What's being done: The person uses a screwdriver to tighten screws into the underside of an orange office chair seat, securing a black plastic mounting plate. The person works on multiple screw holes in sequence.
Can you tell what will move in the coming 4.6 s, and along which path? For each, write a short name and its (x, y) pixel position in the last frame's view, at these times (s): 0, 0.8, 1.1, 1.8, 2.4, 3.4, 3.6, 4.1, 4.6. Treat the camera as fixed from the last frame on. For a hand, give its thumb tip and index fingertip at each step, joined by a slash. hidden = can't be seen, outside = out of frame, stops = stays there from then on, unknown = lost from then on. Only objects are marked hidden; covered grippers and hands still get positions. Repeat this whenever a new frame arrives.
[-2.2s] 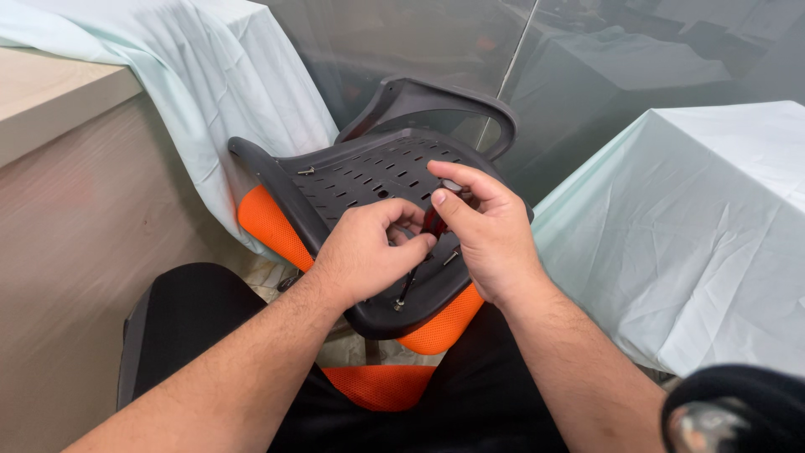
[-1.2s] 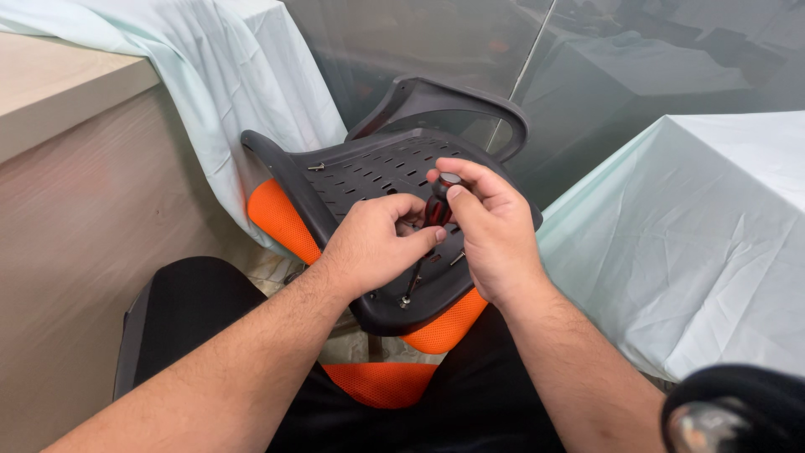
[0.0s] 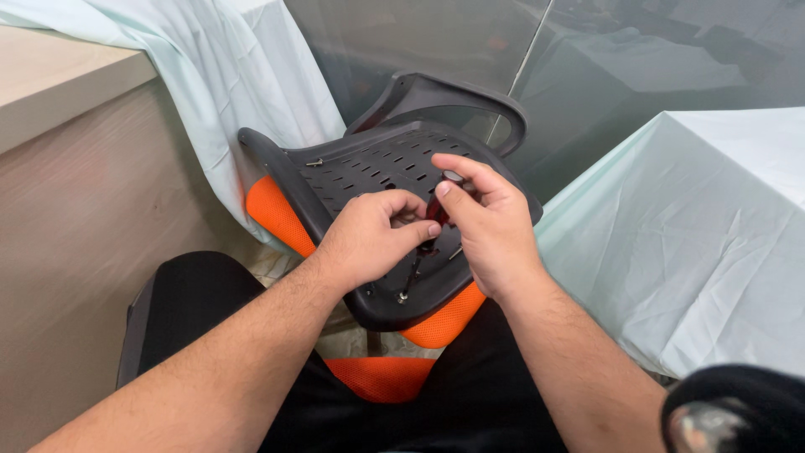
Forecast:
left hand: (439, 229)/(428, 219) (436, 234)/(428, 222) (437, 234)/(431, 220) (430, 235)/(425, 221) (433, 235)/(425, 224) (435, 244)/(425, 223) (438, 240)/(423, 227) (435, 246)/(419, 231) (432, 239)/(417, 232)

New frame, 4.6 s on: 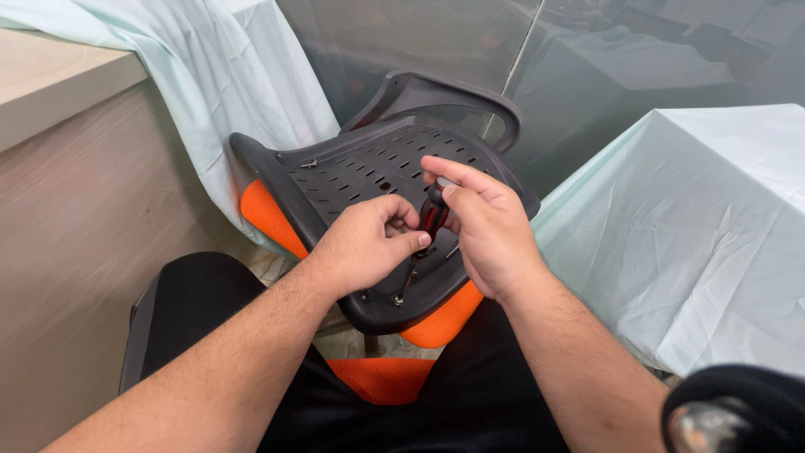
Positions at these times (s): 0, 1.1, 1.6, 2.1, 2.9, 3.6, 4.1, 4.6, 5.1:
right hand: (447, 191)/(430, 168) (432, 193)/(425, 168) (445, 194)/(424, 174) (434, 198)/(428, 173) (427, 197)/(428, 174) (429, 195)/(429, 172) (437, 199)/(429, 173) (442, 199)/(431, 176) (432, 195)/(434, 182)

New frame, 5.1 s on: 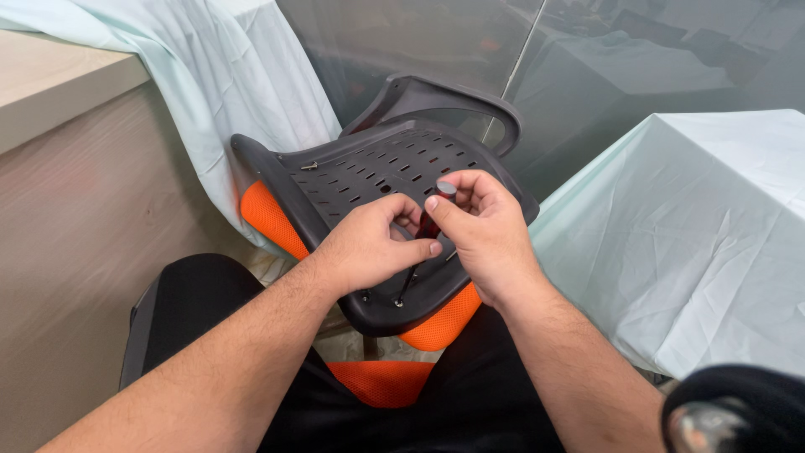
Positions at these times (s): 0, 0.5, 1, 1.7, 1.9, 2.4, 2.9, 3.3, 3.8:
red and black screwdriver: (428, 228) (426, 228) (430, 228) (425, 227) (430, 226) (432, 239) (470, 238) (499, 221) (497, 229)
orange office chair with black perforated plate: (384, 193) (384, 193) (384, 193) (384, 193) (384, 193) (384, 193) (391, 207) (394, 212) (390, 215)
small metal screw: (399, 303) (399, 303) (398, 304) (397, 305) (397, 305) (400, 305) (435, 299) hidden hidden
left hand: (435, 250)/(417, 233) (433, 247)/(421, 232) (433, 243)/(425, 234) (434, 249)/(417, 230) (434, 246)/(426, 232) (400, 224)/(409, 199) (416, 214)/(416, 206) (452, 231)/(470, 210) (437, 253)/(441, 230)
right hand: (433, 196)/(435, 183) (429, 199)/(434, 182) (431, 200)/(435, 185) (434, 196)/(429, 177) (434, 195)/(441, 185) (421, 228)/(428, 212) (462, 224)/(472, 207) (476, 232)/(479, 218) (474, 239)/(471, 228)

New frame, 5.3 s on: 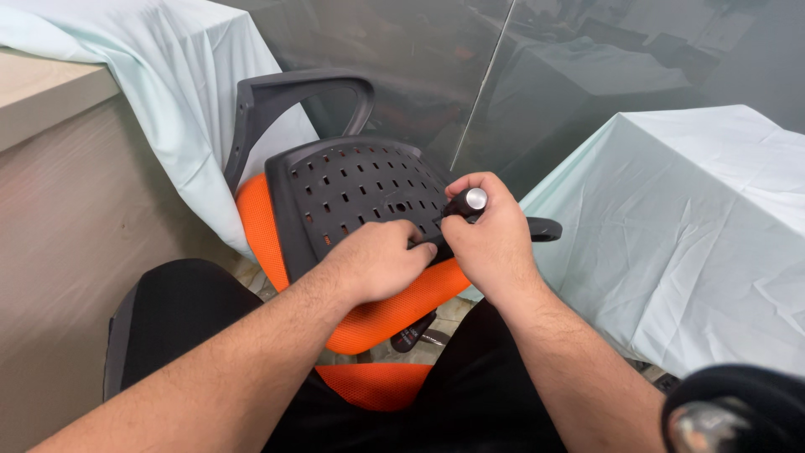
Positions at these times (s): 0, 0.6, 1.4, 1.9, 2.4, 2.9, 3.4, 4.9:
red and black screwdriver: (463, 208) (456, 217) (447, 213) (446, 223) (471, 213) (465, 227) (459, 224) (432, 223)
left hand: (431, 249)/(415, 250) (352, 282)/(341, 264) (343, 272)/(349, 251) (361, 259)/(363, 259) (396, 273)/(398, 269) (375, 283)/(376, 274) (380, 286)/(380, 277) (383, 284)/(389, 278)
right hand: (451, 219)/(452, 194) (446, 227)/(445, 200) (442, 226)/(436, 203) (444, 228)/(438, 208) (465, 226)/(460, 202) (456, 242)/(446, 222) (448, 238)/(439, 216) (425, 223)/(429, 200)

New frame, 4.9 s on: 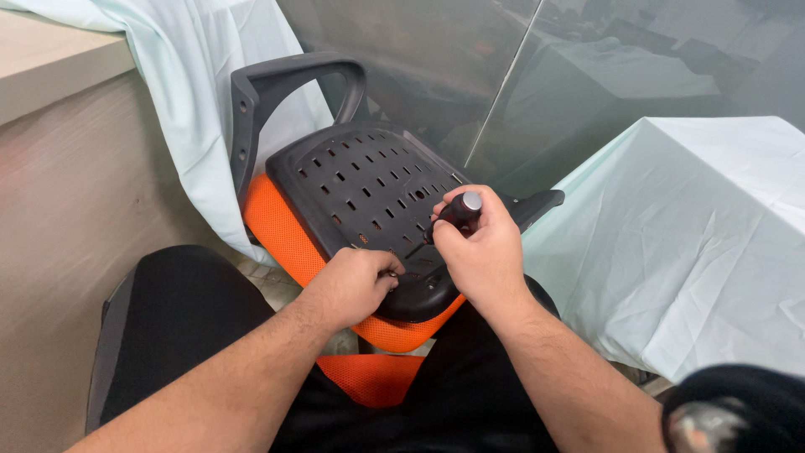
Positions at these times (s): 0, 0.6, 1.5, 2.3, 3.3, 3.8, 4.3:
red and black screwdriver: (447, 221) (450, 212) (432, 196) (418, 194) (413, 202) stops
left hand: (392, 281)/(398, 275) (397, 286)/(389, 279) (395, 279)/(400, 275) (393, 283)/(386, 272) (411, 219)/(414, 214) (415, 211)/(415, 197) (413, 205)/(422, 203)
right hand: (440, 221)/(445, 199) (459, 201)/(469, 170) (429, 172)/(442, 148) (411, 188)/(432, 131) (427, 161)/(410, 128) (421, 165)/(419, 130) (430, 159)/(417, 139)

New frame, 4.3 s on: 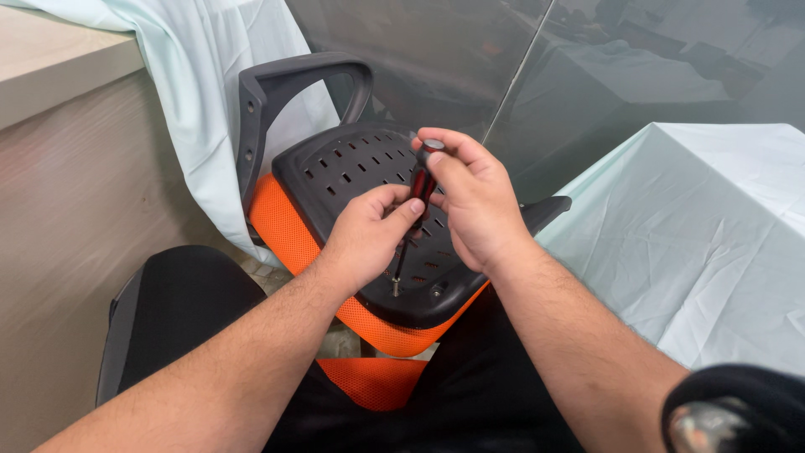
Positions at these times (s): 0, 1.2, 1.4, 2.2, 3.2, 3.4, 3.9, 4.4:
left hand: (418, 203)/(427, 201) (420, 214)/(428, 209) (413, 268)/(399, 256) (402, 289)/(392, 276) (399, 279)/(400, 276) (399, 284)/(389, 282) (399, 283)/(390, 281) (413, 274)/(407, 252)
right hand: (435, 157)/(422, 137) (429, 165)/(434, 125) (422, 160)/(418, 137) (421, 163)/(417, 135) (413, 170)/(409, 137) (433, 161)/(415, 131) (420, 165)/(408, 136) (408, 170)/(405, 135)

